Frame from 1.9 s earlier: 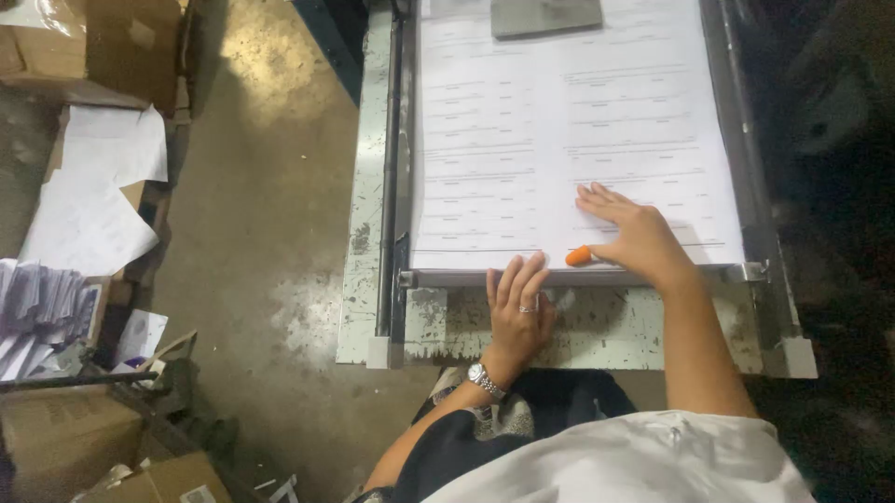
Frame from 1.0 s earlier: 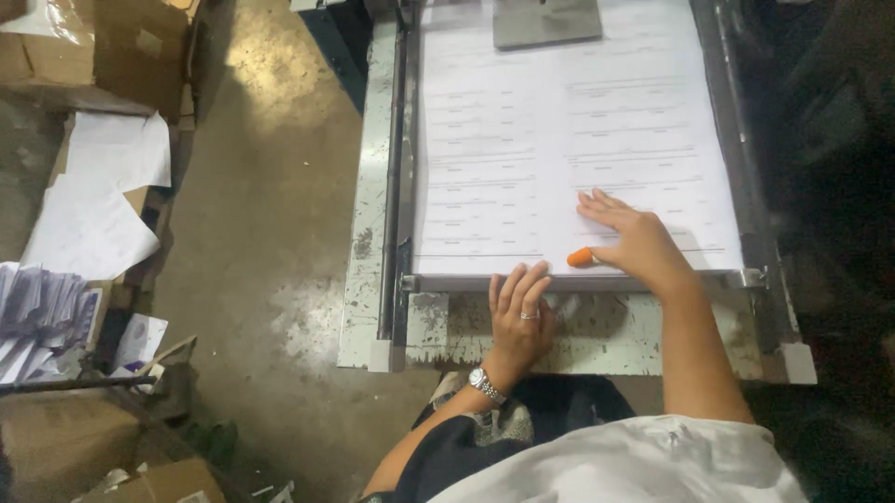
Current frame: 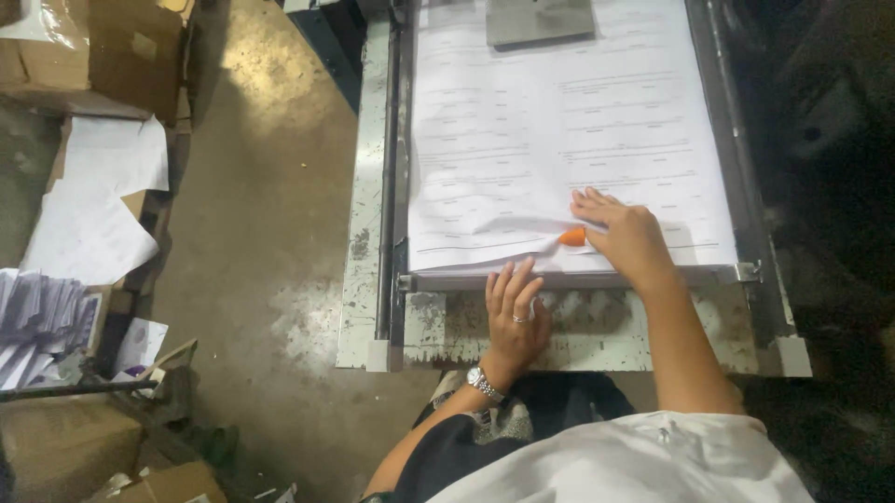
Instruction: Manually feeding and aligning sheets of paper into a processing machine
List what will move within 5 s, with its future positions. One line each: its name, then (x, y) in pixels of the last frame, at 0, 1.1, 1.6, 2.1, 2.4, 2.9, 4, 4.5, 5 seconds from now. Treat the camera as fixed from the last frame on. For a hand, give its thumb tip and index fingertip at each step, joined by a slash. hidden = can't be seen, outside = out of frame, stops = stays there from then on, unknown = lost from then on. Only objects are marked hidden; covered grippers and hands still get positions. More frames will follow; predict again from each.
right hand: (584, 233)/(570, 210) (586, 234)/(566, 215) (588, 246)/(567, 214) (582, 239)/(564, 216) (583, 227)/(566, 216) (588, 248)/(565, 215) (585, 253)/(564, 214) (582, 236)/(567, 220) (583, 230)/(566, 213)

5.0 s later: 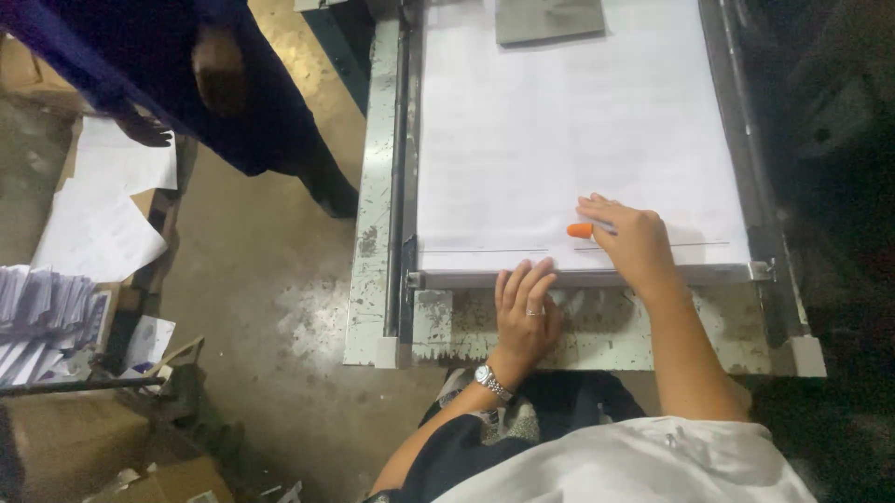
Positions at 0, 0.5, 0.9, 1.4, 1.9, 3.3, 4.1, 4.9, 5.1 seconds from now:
right hand: (593, 227)/(576, 210) (590, 242)/(574, 217) (590, 224)/(577, 214) (588, 243)/(576, 210) (589, 239)/(574, 206) (590, 251)/(573, 210) (588, 222)/(575, 211) (585, 238)/(573, 203) (587, 230)/(573, 203)

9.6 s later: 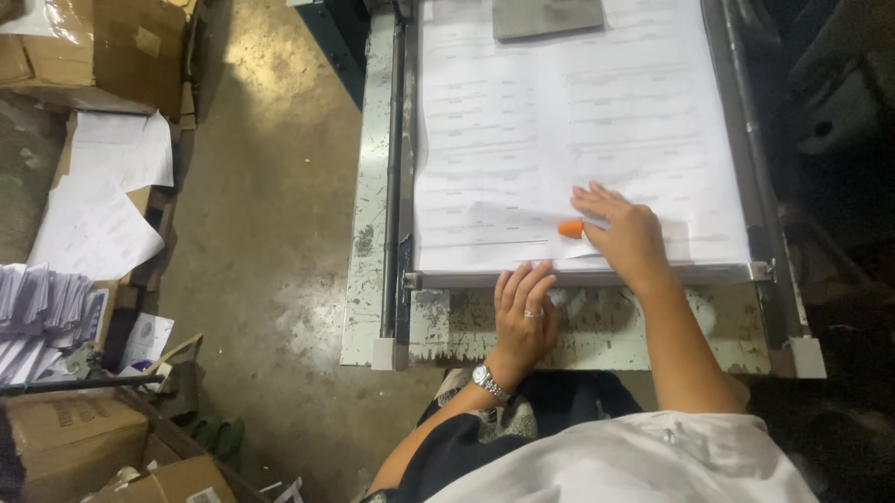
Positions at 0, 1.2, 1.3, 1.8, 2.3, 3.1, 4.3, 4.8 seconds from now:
right hand: (587, 224)/(569, 202) (583, 216)/(568, 205) (584, 216)/(569, 205) (573, 246)/(562, 192) (570, 229)/(561, 196) (580, 248)/(562, 193) (582, 211)/(562, 187) (566, 232)/(556, 186)

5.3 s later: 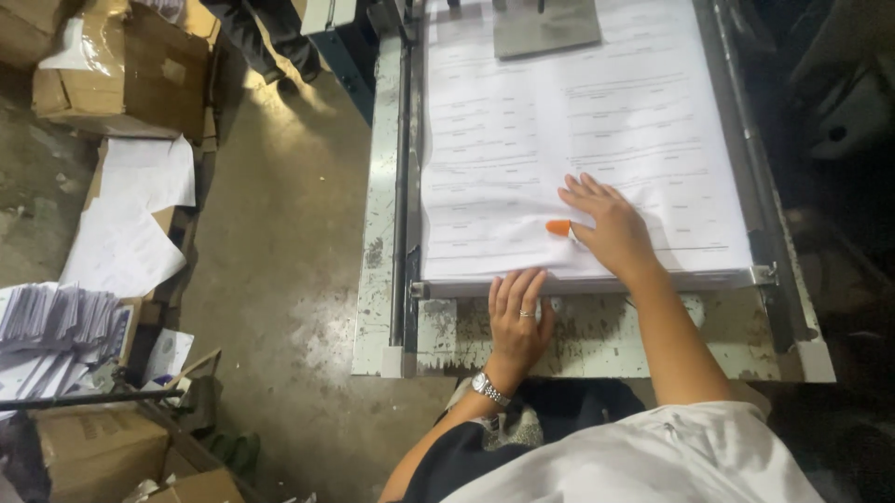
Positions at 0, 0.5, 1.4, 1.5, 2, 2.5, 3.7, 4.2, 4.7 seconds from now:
right hand: (574, 228)/(557, 193) (571, 246)/(555, 202) (575, 248)/(565, 194) (573, 255)/(563, 197) (578, 232)/(562, 199) (579, 251)/(562, 200) (577, 251)/(560, 197) (581, 230)/(561, 202) (572, 244)/(558, 204)

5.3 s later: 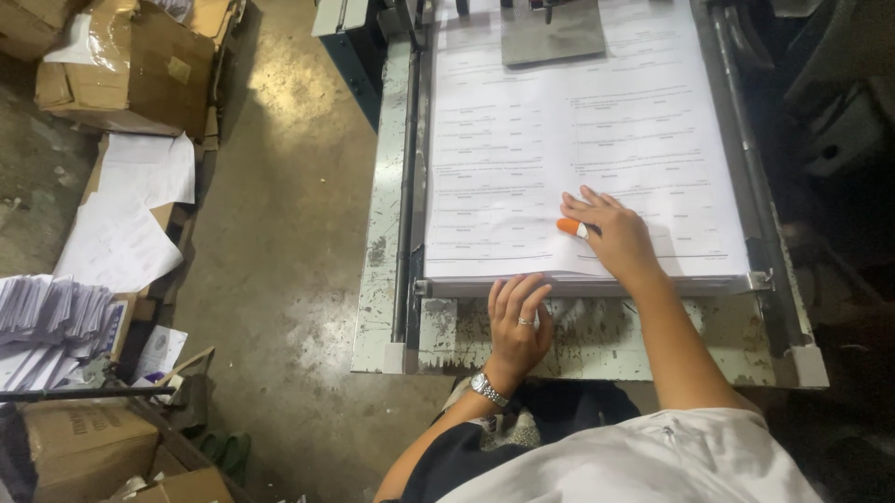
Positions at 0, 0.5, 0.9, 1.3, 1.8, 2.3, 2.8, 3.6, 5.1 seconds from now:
left hand: (540, 304)/(551, 284) (543, 299)/(539, 272) (538, 299)/(539, 267) (537, 299)/(541, 266) (538, 298)/(542, 267) (540, 304)/(550, 277) (542, 301)/(550, 272) (541, 305)/(549, 276) (536, 303)/(548, 281)
right hand: (577, 226)/(557, 211) (593, 220)/(563, 203) (616, 245)/(609, 219) (625, 220)/(629, 201) (579, 265)/(568, 199) (576, 244)/(567, 207) (577, 256)/(570, 201) (571, 245)/(567, 205) (565, 247)/(565, 213)

